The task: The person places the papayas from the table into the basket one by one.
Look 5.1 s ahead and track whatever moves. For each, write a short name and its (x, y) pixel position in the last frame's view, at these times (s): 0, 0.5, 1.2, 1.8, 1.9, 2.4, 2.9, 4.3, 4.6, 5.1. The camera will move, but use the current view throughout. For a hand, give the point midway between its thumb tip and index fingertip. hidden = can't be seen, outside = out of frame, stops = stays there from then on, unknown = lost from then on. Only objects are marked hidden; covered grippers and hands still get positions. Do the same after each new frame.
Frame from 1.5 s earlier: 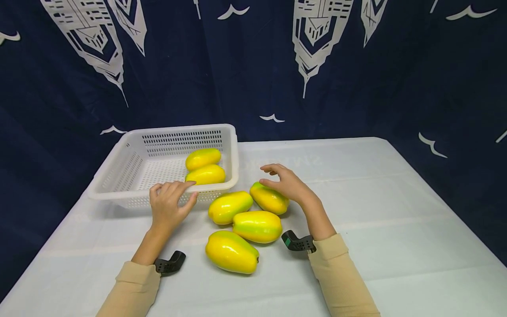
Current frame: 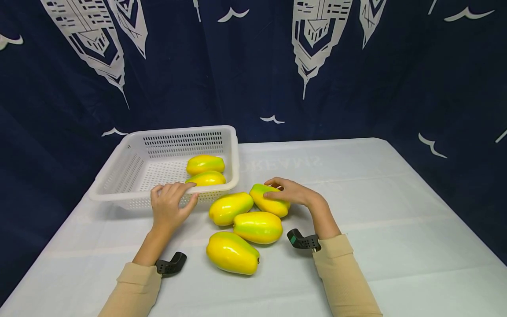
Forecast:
yellow papaya with green streak: (270, 200) (270, 200) (270, 199) (270, 196) (271, 196) (270, 193) (269, 190) (261, 190) stops
right hand: (270, 190) (269, 190) (269, 189) (269, 186) (269, 186) (269, 183) (269, 180) (261, 181) stops

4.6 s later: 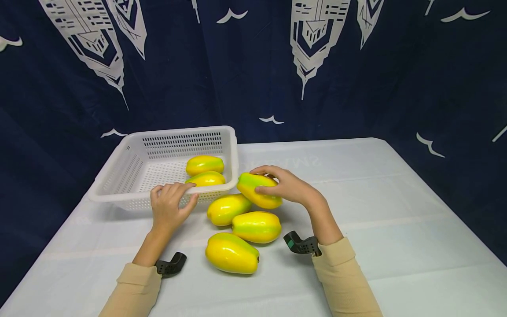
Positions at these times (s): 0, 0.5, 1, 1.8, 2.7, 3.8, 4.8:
yellow papaya with green streak: (260, 191) (259, 187) (250, 182) (239, 172) (233, 175) (227, 177) (222, 169)
right hand: (259, 182) (259, 179) (250, 175) (243, 169) (234, 176) (237, 179) (235, 171)

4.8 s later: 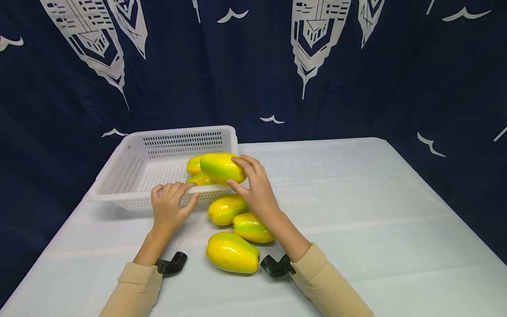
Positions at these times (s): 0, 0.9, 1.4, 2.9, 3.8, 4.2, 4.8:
right hand: (235, 170) (229, 178) (229, 181) (243, 176) (246, 181) (246, 194) (243, 230)

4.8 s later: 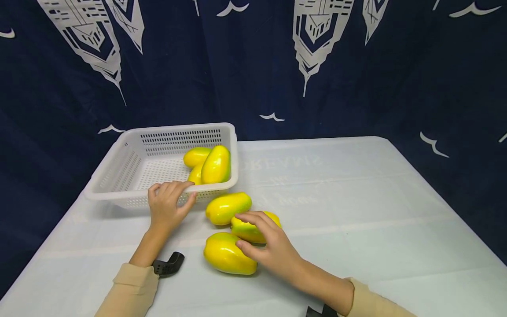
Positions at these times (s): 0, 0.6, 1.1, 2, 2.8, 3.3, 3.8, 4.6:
right hand: (242, 231) (237, 252) (233, 260) (233, 261) (236, 259) (235, 261) (235, 263) (234, 266)

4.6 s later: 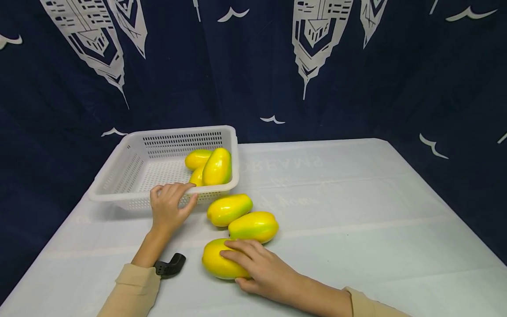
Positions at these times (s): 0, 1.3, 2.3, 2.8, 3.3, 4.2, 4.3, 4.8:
plump yellow papaya: (229, 259) (234, 242) (243, 224) (247, 219) (249, 216) (253, 212) (255, 210) (256, 203)
right hand: (234, 267) (241, 250) (252, 232) (255, 226) (257, 222) (262, 218) (264, 216) (265, 209)

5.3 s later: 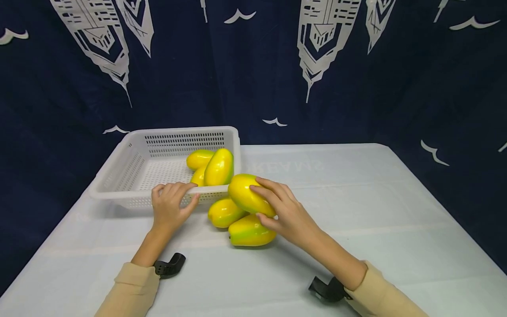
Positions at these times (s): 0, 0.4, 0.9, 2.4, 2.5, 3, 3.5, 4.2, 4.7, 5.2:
plump yellow papaya: (253, 196) (249, 189) (242, 180) (225, 169) (224, 169) (221, 170) (218, 172) (212, 174) (211, 174) (207, 181)
right hand: (261, 202) (257, 194) (250, 185) (229, 172) (228, 172) (225, 173) (221, 173) stops

